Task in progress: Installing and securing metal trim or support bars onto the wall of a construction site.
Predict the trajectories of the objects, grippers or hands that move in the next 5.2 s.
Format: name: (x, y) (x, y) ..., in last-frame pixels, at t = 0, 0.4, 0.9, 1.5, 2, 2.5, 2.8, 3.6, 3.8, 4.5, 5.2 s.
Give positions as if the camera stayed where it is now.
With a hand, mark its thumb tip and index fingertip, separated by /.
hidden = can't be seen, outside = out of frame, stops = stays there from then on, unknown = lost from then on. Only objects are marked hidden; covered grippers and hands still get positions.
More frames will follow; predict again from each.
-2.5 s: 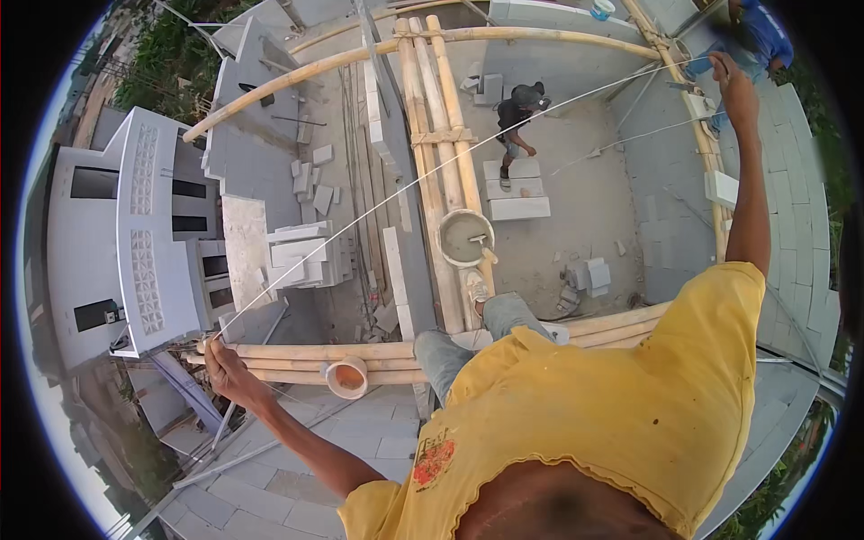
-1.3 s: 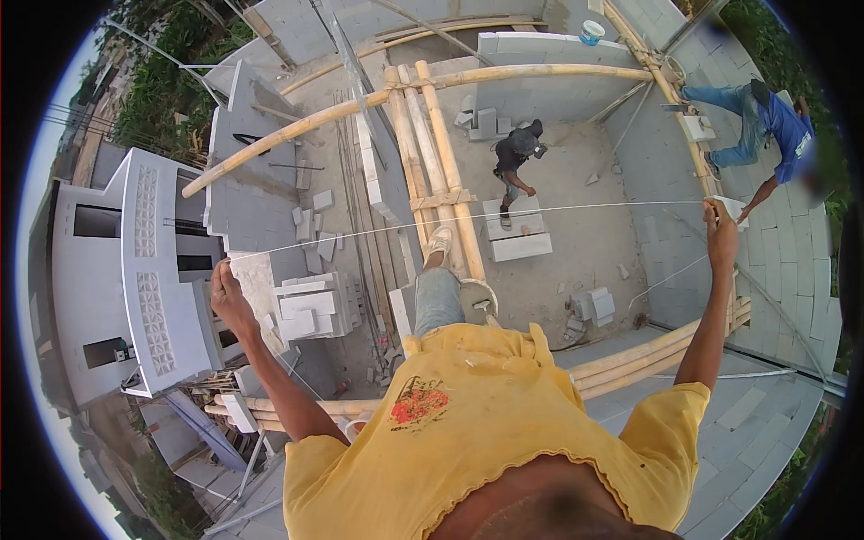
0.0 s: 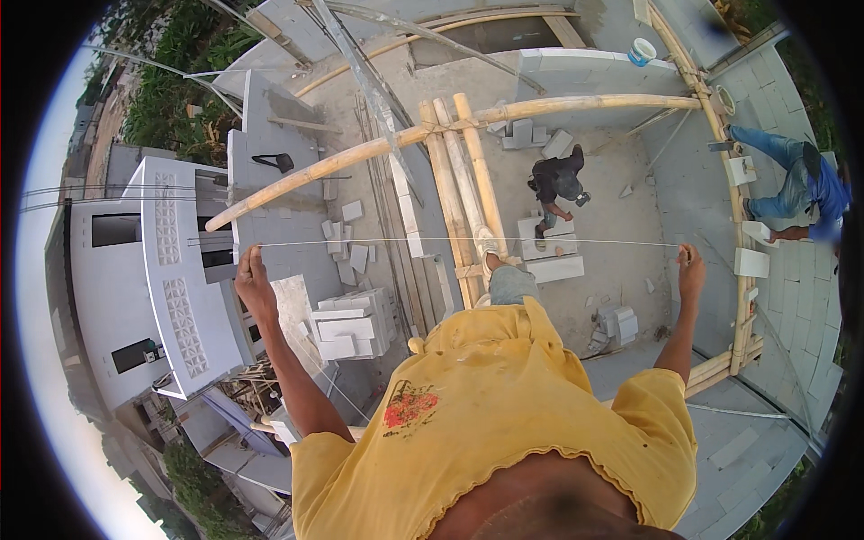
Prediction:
thin white string: (466, 239) (430, 140) (369, 57) (289, 39) (289, 45) (334, 72) (348, 76) (365, 74) (360, 75) (372, 78) (350, 76)
left hand: (254, 250)/(258, 246) (276, 156)/(280, 158) (258, 100)/(263, 102) (268, 49)/(271, 52) (285, 44)/(288, 48) (332, 72)/(335, 73) (346, 77)/(348, 76) (356, 76)/(357, 77) (354, 79)/(355, 81) (364, 81)/(367, 82) (346, 76)/(348, 77)
right hand: (683, 246)/(683, 247) (658, 137)/(660, 138) (505, 30)/(510, 32) (466, 63)/(469, 60) (411, 52)/(413, 53) (383, 70)/(387, 73) (378, 71)/(377, 74) (376, 69)/(379, 70) (364, 68)/(366, 70) (376, 70)/(378, 74) (352, 65)/(352, 65)

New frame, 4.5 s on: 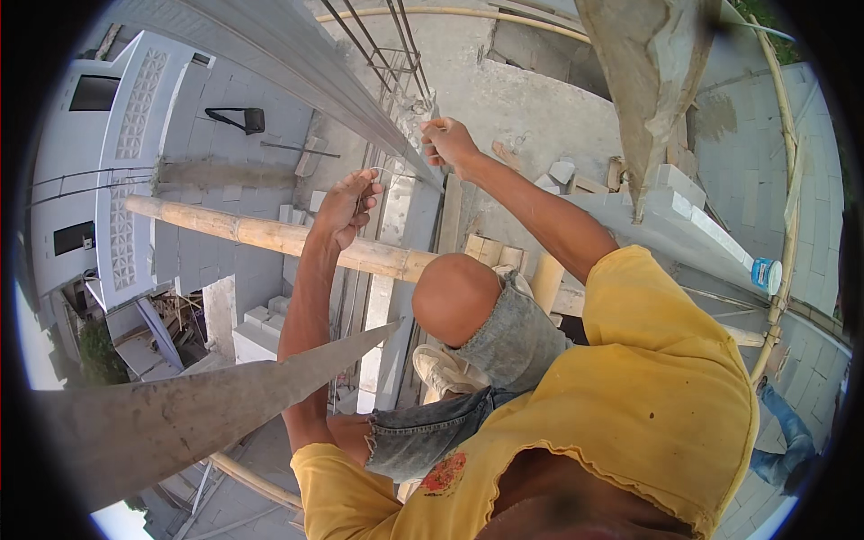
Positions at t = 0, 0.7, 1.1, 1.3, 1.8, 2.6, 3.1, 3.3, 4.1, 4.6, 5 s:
thin white string: (400, 151) (334, 133) (374, 154) (411, 188) (404, 205) (283, 184) (258, 204) (256, 216) (211, 244) (243, 281) (229, 249)
left hand: (368, 169)/(377, 170) (311, 148)/(323, 140) (351, 172)/(364, 173) (373, 194)/(386, 198) (345, 195)/(354, 194) (266, 194)/(275, 190) (219, 235)/(236, 231) (226, 256)/(239, 239) (225, 275)/(216, 250) (219, 266)/(224, 249) (220, 266)/(232, 248)
right hand: (423, 124)/(424, 130) (358, 88)/(361, 81) (370, 67)/(374, 61) (414, 115)/(417, 120) (488, 97)/(487, 96) (309, 207)/(313, 191) (314, 170)/(315, 169) (285, 196)/(294, 174) (193, 207)/(186, 212) (227, 246)/(227, 227) (238, 248)/(247, 241)

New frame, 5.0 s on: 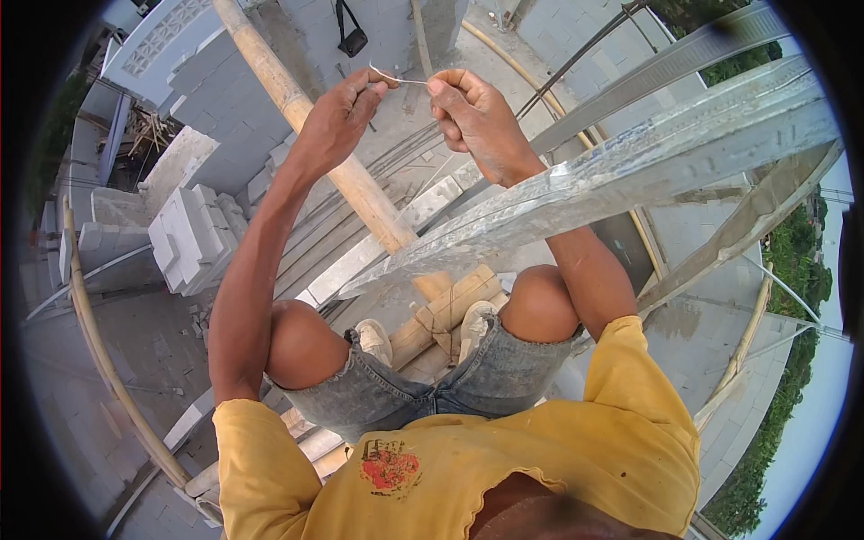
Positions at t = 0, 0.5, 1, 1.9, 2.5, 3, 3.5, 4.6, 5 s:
thin white string: (408, 81) (407, 125) (431, 115) (422, 104) (415, 111) (410, 115) (426, 87) (441, 105) (419, 98)
left hand: (386, 81)/(394, 85) (387, 87)/(383, 94) (422, 128)/(420, 119) (408, 115)/(405, 110) (409, 92)/(420, 99) (401, 85)/(409, 95) (406, 82)/(415, 91) (415, 94)/(415, 90) (414, 81)/(420, 88)
right hand: (434, 88)/(427, 95) (443, 116)/(452, 106) (445, 112)/(452, 101) (425, 115)/(431, 112) (427, 108)/(412, 79) (433, 140)/(416, 136) (463, 88)/(440, 61) (472, 75)/(432, 73) (435, 124)/(436, 118)

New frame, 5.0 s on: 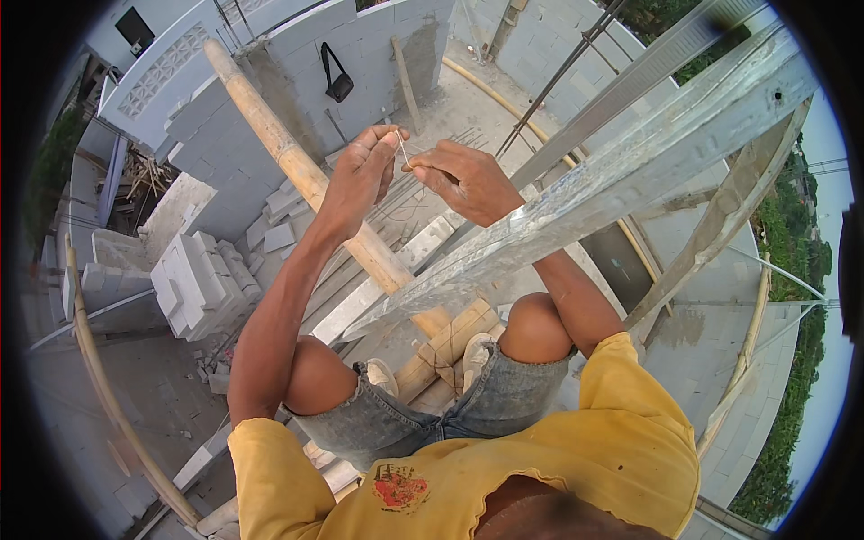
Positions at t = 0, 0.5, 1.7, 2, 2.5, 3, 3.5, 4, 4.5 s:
thin white string: (404, 151) (373, 122) (391, 89) (335, 114) (319, 181) (326, 154) (469, 143) (521, 127) (506, 160)
left hand: (397, 137)/(404, 142) (360, 101)/(369, 106) (361, 12)/(363, 20) (233, 73)/(235, 80) (216, 220)/(220, 218) (221, 113)/(224, 105) (450, 106)/(455, 98) (521, 120)/(521, 121) (489, 161)/(479, 141)
right hand: (419, 174)/(420, 167) (400, 184)/(397, 144) (425, 130)/(402, 142) (411, 164)/(401, 166) (420, 163)/(418, 161) (417, 188)/(412, 178) (503, 194)/(497, 170) (533, 141)/(533, 111) (552, 128)/(554, 130)

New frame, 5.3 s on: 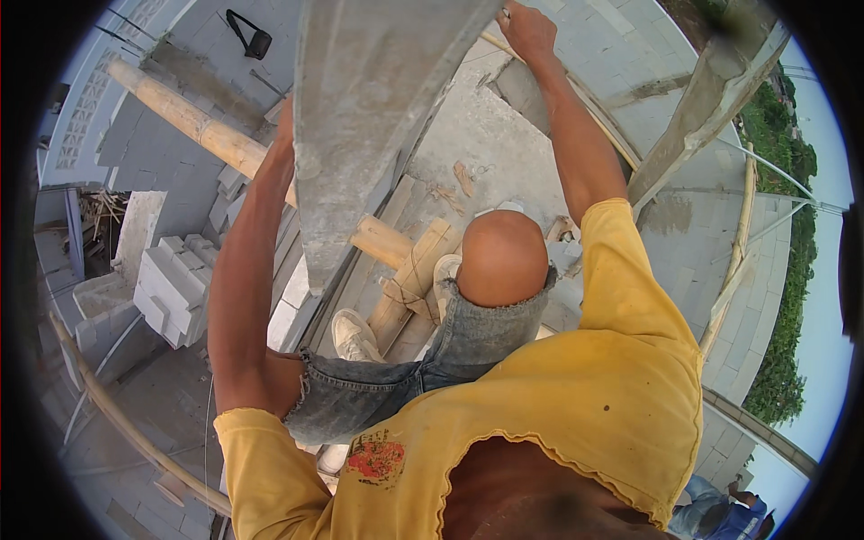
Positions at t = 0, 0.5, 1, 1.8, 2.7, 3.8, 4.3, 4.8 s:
thin white string: (451, 81) (469, 94) (486, 149) (484, 189) (472, 177) (455, 164) (458, 167) (461, 169)
left hand: (332, 78)/(345, 80) (367, 84)/(375, 86) (403, 105)/(407, 110) (471, 169)/(452, 157) (462, 171)/(456, 158) (446, 159)/(447, 148) (447, 154)/(455, 147) (457, 163)/(457, 151)
right hand: (482, 14)/(503, 9) (474, 68)/(482, 63) (539, 189)/(535, 176) (532, 178)/(530, 169) (483, 158)/(473, 167) (462, 157)/(462, 154) (458, 170)/(455, 169) (468, 172)/(467, 169)

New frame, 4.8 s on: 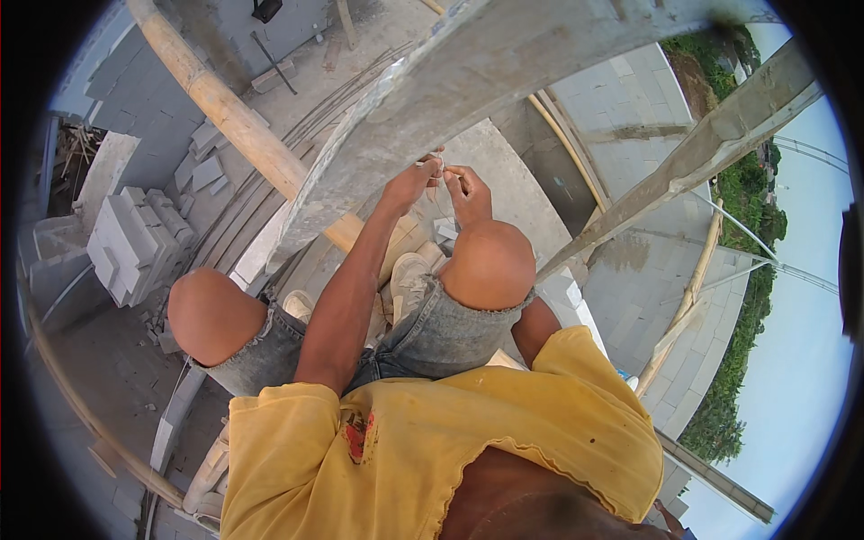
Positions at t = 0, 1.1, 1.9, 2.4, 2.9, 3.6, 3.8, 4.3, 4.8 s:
thin white string: (443, 169) (434, 145) (437, 150) (438, 144) (438, 146) (427, 159) (427, 160) (420, 164) (423, 151)
left hand: (442, 162)/(444, 151) (431, 154)/(430, 143) (428, 142)/(423, 131) (430, 145)/(434, 148) (430, 147)/(436, 150) (424, 144)/(425, 144) (425, 140)/(428, 138) (406, 147)/(408, 147) (421, 126)/(423, 125)
right hand: (449, 174)/(448, 170) (439, 129)/(439, 129) (446, 127)/(443, 126) (433, 134)/(434, 127) (449, 131)/(447, 133) (441, 121)/(438, 114) stops

